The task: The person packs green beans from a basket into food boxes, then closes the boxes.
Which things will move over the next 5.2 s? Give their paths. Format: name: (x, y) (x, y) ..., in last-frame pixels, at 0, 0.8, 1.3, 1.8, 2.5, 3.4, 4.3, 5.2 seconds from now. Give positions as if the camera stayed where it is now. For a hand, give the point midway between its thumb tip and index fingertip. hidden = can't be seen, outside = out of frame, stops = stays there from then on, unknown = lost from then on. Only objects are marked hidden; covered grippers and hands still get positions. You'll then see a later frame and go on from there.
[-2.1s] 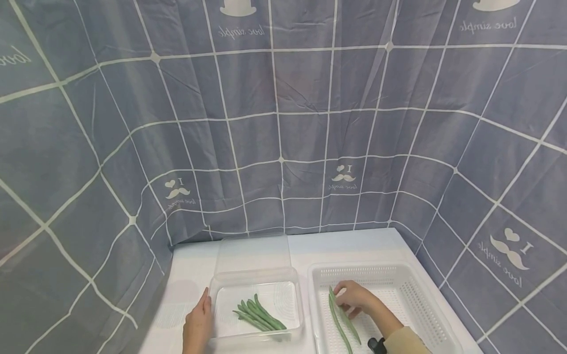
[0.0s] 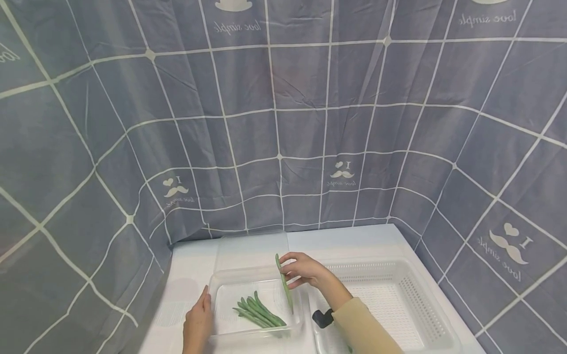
green bean: (285, 284) (267, 293) (263, 301) (263, 308) stops
right hand: (276, 269) (255, 283) (252, 293) (251, 301) (251, 305) (250, 288) (282, 262) (322, 272)

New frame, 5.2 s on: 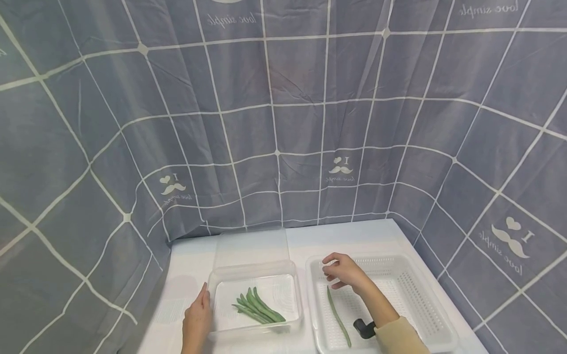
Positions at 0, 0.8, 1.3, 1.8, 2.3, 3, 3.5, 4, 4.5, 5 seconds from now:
green bean: (338, 317) (338, 317) (338, 317) (335, 320) (331, 323) (332, 319) (331, 312) (331, 298) (307, 284) (269, 289)
right hand: (320, 269) (337, 289) (334, 297) (328, 303) (327, 305) (322, 304) (323, 299) (322, 284) (298, 269) (264, 273)

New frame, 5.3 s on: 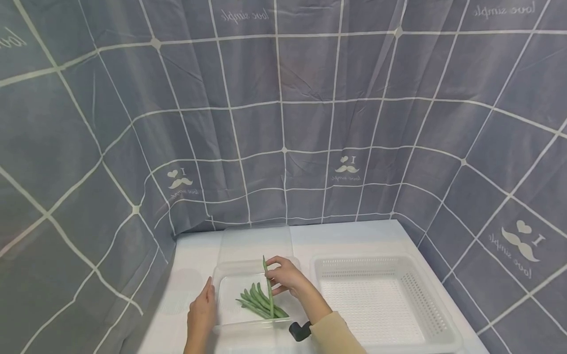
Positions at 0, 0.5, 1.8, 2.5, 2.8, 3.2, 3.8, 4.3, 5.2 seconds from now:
green bean: (269, 288) (267, 294) (266, 299) stops
left hand: (205, 283) (204, 283) (205, 283) (205, 282) (206, 282) (198, 274) (205, 237) (213, 240) (216, 244)
right hand: (262, 272) (259, 277) (260, 289) (263, 288) (263, 286) (272, 261) (293, 229) (294, 233) (288, 235)

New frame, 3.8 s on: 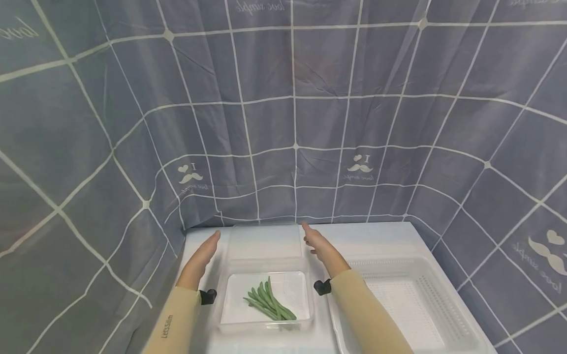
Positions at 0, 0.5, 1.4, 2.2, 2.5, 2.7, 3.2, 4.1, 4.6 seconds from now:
translucent plastic box lid: (264, 244) (264, 244) (264, 243) (265, 236) (266, 228) (266, 218) (266, 223) (257, 251) (257, 280)
left hand: (214, 234) (222, 237) (225, 240) (222, 234) (219, 227) (215, 222) (206, 228) (200, 249) (205, 265)
right hand: (303, 228) (303, 233) (297, 235) (301, 227) (306, 221) (307, 218) (314, 214) (306, 226) (308, 258)

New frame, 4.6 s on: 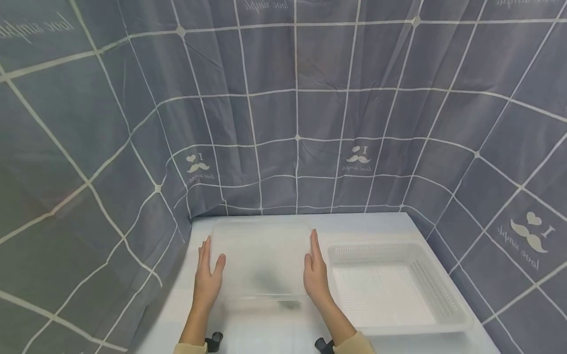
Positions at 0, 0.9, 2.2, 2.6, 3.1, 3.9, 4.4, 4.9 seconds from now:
translucent plastic box lid: (261, 260) (268, 270) stops
left hand: (213, 245) (222, 263) (222, 261) (220, 261) (232, 247) (252, 248) (256, 257) (261, 274)
right hand: (308, 240) (307, 257) (308, 251) (308, 254) (295, 243) (280, 243) (281, 252) (280, 278)

